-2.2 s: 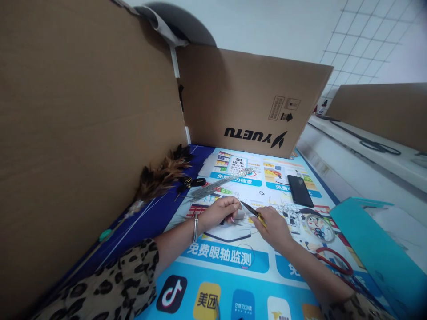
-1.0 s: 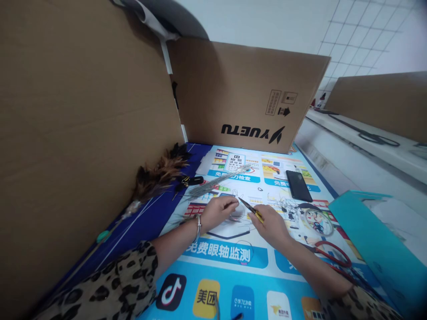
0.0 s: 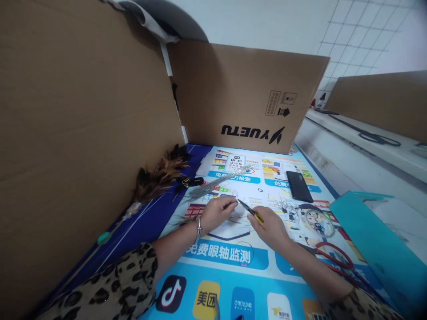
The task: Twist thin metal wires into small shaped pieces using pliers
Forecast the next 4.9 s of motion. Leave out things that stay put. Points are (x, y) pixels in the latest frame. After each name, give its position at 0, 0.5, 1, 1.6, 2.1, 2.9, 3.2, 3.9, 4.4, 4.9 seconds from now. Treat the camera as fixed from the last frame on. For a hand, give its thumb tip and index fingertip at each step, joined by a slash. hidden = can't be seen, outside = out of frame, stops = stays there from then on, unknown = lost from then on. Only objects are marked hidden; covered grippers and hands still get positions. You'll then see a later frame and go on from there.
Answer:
thin metal wire piece: (237, 200) (237, 201) (236, 201) (237, 201) (236, 203) (236, 203) (236, 203) (237, 203) (237, 205) (236, 209)

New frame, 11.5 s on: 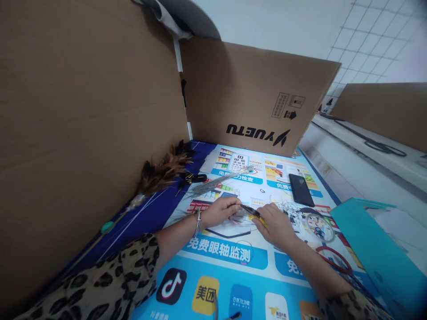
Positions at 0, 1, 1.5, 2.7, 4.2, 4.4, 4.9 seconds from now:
thin metal wire piece: (240, 205) (241, 202) (240, 203) (231, 194) stops
left hand: (241, 207)/(240, 211) (240, 206)/(240, 208) (240, 206)/(240, 209) (231, 190)/(230, 195) stops
right hand: (256, 220)/(260, 218) (256, 219)/(257, 213) (256, 219)/(256, 213) (253, 221)/(255, 213) (251, 221)/(251, 216) stops

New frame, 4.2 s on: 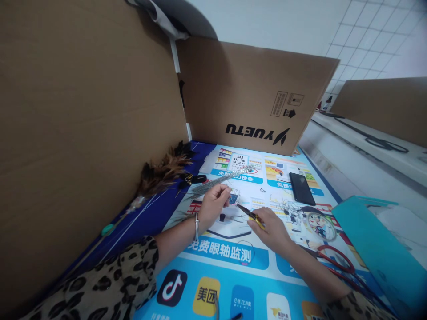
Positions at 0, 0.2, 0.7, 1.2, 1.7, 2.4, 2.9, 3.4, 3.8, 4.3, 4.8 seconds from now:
yellow-handled pliers: (252, 215) (252, 215) (252, 216) (252, 216) (254, 213) (256, 211) (256, 211) (259, 208) (261, 208) (259, 213) (258, 211)
thin metal wire piece: (232, 192) (232, 192) (233, 193) (233, 192) (234, 192) (238, 198) (240, 202) stops
left hand: (230, 189)/(230, 194) (230, 190)/(231, 195) (231, 190)/(232, 195) (232, 191)/(232, 196) (232, 191)/(232, 196) (237, 197)/(236, 201) (240, 201)/(239, 206) (240, 201)/(240, 206) (240, 204)/(240, 209) (240, 205)/(240, 212) (240, 203)/(243, 207)
right hand: (251, 222)/(252, 216) (251, 222)/(251, 216) (251, 221)/(251, 216) (251, 221)/(251, 216) (254, 219)/(253, 214) (256, 218)/(257, 211) (256, 218)/(257, 211) (258, 214)/(258, 209) (260, 213)/(258, 214) (258, 218)/(257, 221) (258, 216)/(257, 220)

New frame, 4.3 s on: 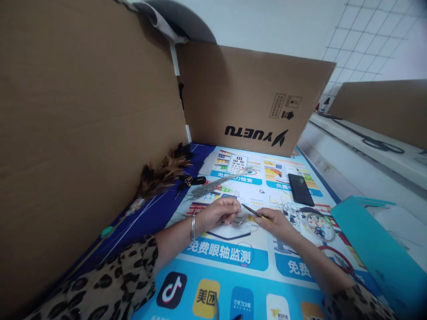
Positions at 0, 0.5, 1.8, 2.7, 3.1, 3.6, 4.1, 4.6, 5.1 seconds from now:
left hand: (239, 207)/(239, 213) (239, 204)/(242, 208) (239, 202)/(237, 206) (237, 203)/(238, 205) (238, 203)/(237, 207) (239, 207)/(236, 206) (239, 208)/(235, 206) (238, 208)/(235, 206) (239, 207)/(237, 202)

